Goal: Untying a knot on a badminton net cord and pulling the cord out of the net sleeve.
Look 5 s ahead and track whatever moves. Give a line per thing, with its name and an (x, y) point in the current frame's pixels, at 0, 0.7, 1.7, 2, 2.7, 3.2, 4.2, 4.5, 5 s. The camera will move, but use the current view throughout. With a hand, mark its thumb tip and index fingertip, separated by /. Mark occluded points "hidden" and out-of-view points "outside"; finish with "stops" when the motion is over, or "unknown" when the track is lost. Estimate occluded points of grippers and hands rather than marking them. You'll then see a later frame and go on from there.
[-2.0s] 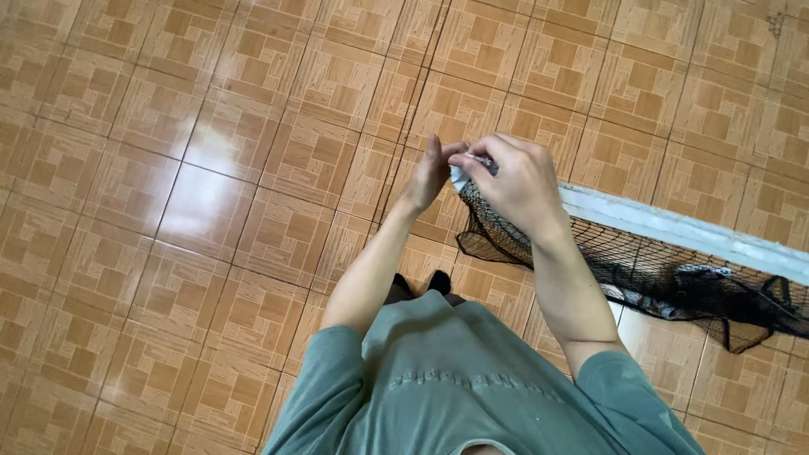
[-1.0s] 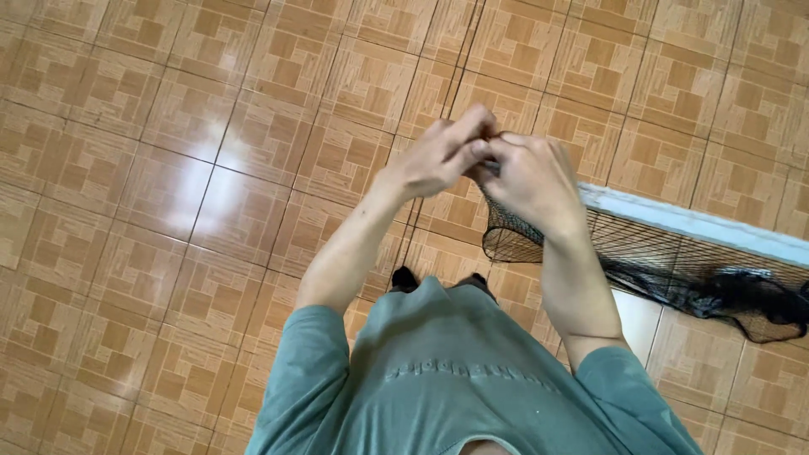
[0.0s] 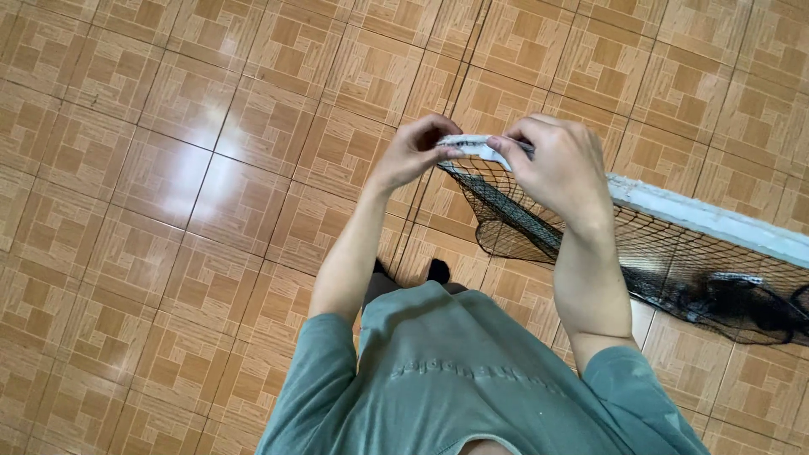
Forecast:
black badminton net with white top band: (629, 234) (525, 198) (528, 204) (464, 178) (413, 172) (419, 171) (290, 123) (287, 121) (310, 133)
left hand: (462, 159)/(461, 137) (395, 124)/(410, 97) (380, 115)/(384, 112) (343, 96)/(344, 93) (311, 104)/(326, 93) (311, 98)/(317, 99) (189, 57)/(202, 53) (212, 82)/(215, 70) (225, 69)/(233, 64)
right hand: (497, 147)/(506, 151) (414, 127)/(421, 125) (397, 135)/(409, 132) (342, 109)/(359, 109) (299, 93)/(311, 96) (290, 94)/(306, 95) (205, 62)/(213, 64) (178, 46)/(194, 51) (181, 63)/(203, 71)

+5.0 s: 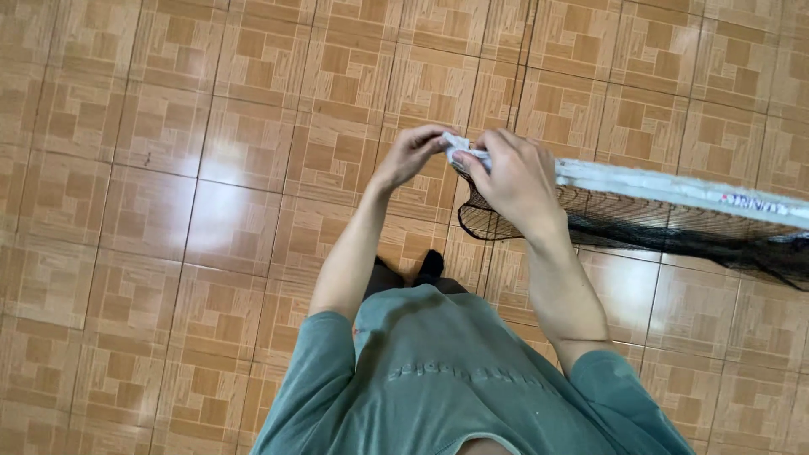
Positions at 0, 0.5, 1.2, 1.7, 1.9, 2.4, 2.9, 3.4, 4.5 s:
black badminton net with white top band: (617, 207) (534, 179) (481, 179) (491, 178) (465, 176) (340, 167) (330, 170) (361, 178) (196, 170)
left hand: (450, 141)/(458, 135) (372, 109)/(371, 102) (346, 127)/(369, 113) (346, 131)/(353, 123) (318, 117)/(322, 116) (207, 91)/(215, 91) (211, 101)/(256, 117) (217, 97)/(250, 115) (23, 59)/(89, 95)
right hand: (463, 154)/(474, 155) (411, 123)/(424, 119) (342, 118)/(349, 122) (342, 128)/(354, 128) (335, 122)/(350, 121) (223, 121)/(247, 123) (200, 110)/(214, 115) (202, 128)/(225, 119) (94, 130)/(118, 135)

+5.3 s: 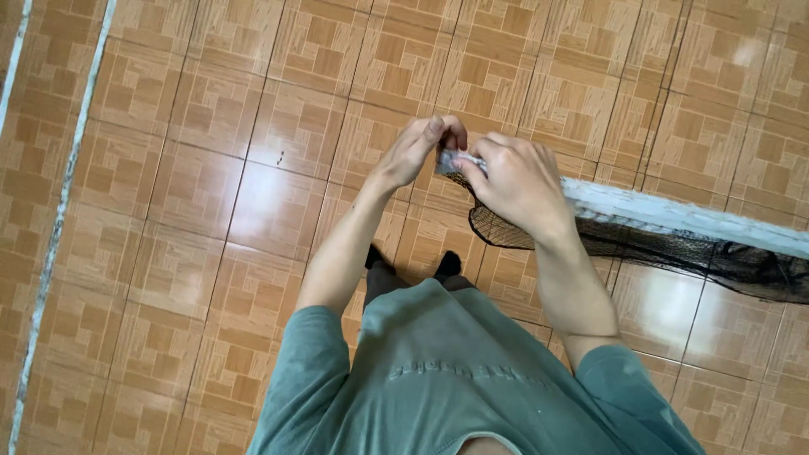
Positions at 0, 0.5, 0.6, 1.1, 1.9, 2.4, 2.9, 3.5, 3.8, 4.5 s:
black badminton net with white top band: (613, 227) (517, 185) (501, 181) (486, 191) (450, 197) (359, 180) (328, 183) (347, 173) (328, 171) (192, 153)
left hand: (441, 117)/(466, 151) (399, 107)/(420, 115) (381, 104)/(400, 117) (339, 95)/(356, 126) (279, 90)/(303, 114) (219, 101)/(240, 114) (204, 99)/(254, 127) (186, 61)/(234, 114) (154, 52)/(196, 104) (89, 61)/(132, 73)
right hand: (465, 159)/(473, 166) (396, 135)/(415, 140) (379, 134)/(398, 140) (358, 137)/(377, 142) (324, 147)/(341, 148) (250, 127)/(264, 129) (222, 127)/(240, 125) (220, 113)/(235, 116) (213, 114)/(231, 115) (90, 97)/(120, 103)

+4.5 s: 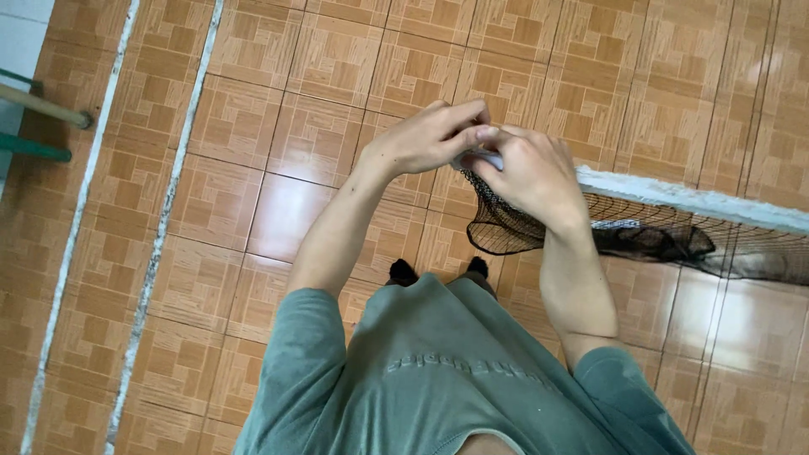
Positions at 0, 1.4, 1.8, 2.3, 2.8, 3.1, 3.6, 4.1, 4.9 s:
black badminton net with white top band: (613, 215) (543, 212) (476, 208) (481, 205) (506, 193) (487, 185) (398, 169) (357, 178) (379, 180)
left hand: (490, 124)/(492, 131) (388, 131)/(403, 146) (353, 120)/(369, 127) (372, 157)/(381, 128) (385, 121)/(372, 104) (357, 111)/(357, 100) (224, 70)/(264, 79) (244, 107)/(266, 109) (252, 124)/(257, 126)
right hand: (470, 158)/(484, 162) (400, 170)/(415, 172) (380, 158)/(390, 160) (363, 147)/(375, 146) (378, 141)/(389, 130) (367, 136)/(379, 126) (284, 131)/(316, 125) (275, 130)/(276, 129) (259, 139)/(279, 135)

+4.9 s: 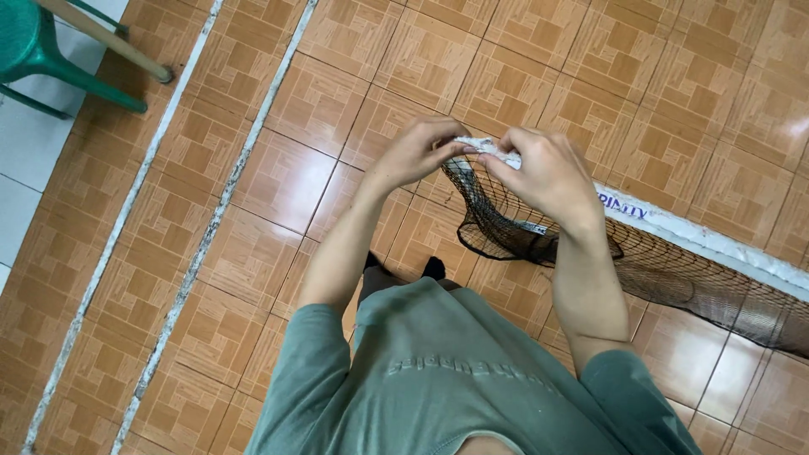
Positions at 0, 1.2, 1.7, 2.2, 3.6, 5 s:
black badminton net with white top band: (619, 238) (462, 194) (488, 198) (441, 175) (371, 134) (213, 92)
left hand: (471, 149)/(470, 150) (349, 79)/(357, 114) (358, 82)/(361, 122) (308, 63)/(311, 88) (258, 44)/(278, 79) (123, 23)/(124, 19)
right hand: (488, 169)/(499, 166) (354, 124)/(370, 129) (370, 127)/(380, 136) (319, 109)/(333, 109) (274, 71)/(284, 70) (150, 46)/(170, 41)

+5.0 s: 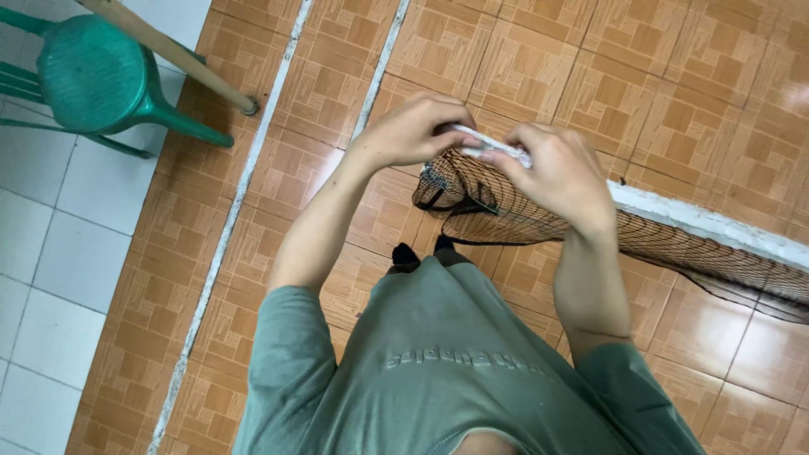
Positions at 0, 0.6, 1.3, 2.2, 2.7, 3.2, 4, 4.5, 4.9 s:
black badminton net with white top band: (626, 231) (629, 227) (561, 195) (446, 158) (455, 146) (412, 141) (305, 134) (325, 129) (317, 126)
left hand: (475, 145)/(472, 140) (474, 120)/(463, 143) (395, 83)/(377, 117) (330, 55)/(325, 84) (325, 48)/(313, 76) (262, 32)/(261, 72) (197, 34)/(204, 66) (212, 37)/(210, 57) (159, 13)/(167, 48)
right hand: (497, 165)/(505, 155) (487, 143)/(489, 141) (422, 132)/(431, 131) (337, 89)/(337, 80) (332, 86)/(337, 80) (276, 75)/(288, 63) (221, 71)/(231, 71) (208, 61)/(209, 51) (197, 64)/(197, 54)

